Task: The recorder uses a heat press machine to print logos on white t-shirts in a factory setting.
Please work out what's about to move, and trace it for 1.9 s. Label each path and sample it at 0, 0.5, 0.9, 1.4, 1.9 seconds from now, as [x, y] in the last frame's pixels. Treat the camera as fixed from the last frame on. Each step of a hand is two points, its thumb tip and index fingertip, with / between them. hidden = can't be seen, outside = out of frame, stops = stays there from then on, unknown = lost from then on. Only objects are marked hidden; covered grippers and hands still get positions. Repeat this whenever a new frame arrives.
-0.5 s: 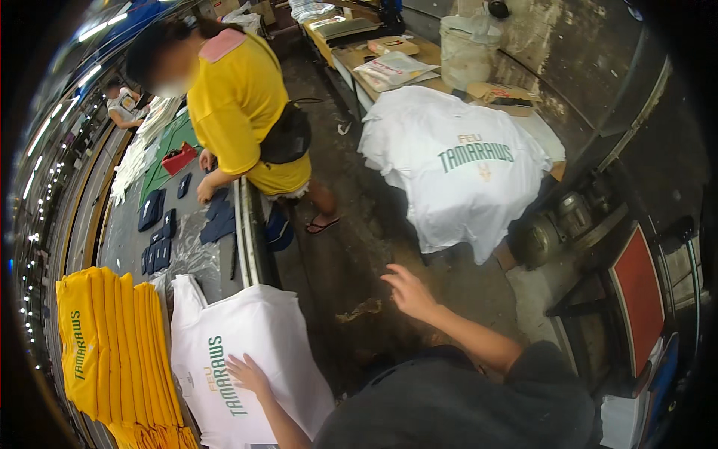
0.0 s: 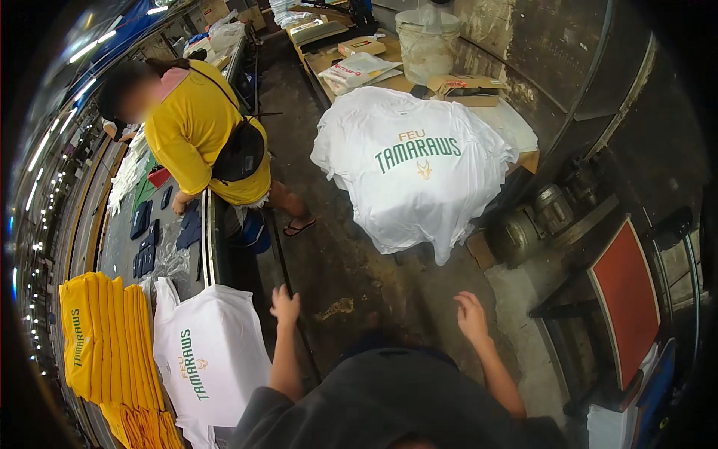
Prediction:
white t-shirt with FEU Tamaraws print: [417, 163] [417, 163] [416, 165] [470, 194] [527, 230]
left hand: [295, 294]/[281, 284] [376, 151]/[370, 140] [370, 114]/[366, 109] [469, 215]/[475, 216] [481, 156]/[487, 152]
right hand: [462, 307]/[458, 299] [499, 315]/[496, 307] [497, 250]/[494, 243] [500, 192]/[501, 172] [615, 279]/[620, 274]

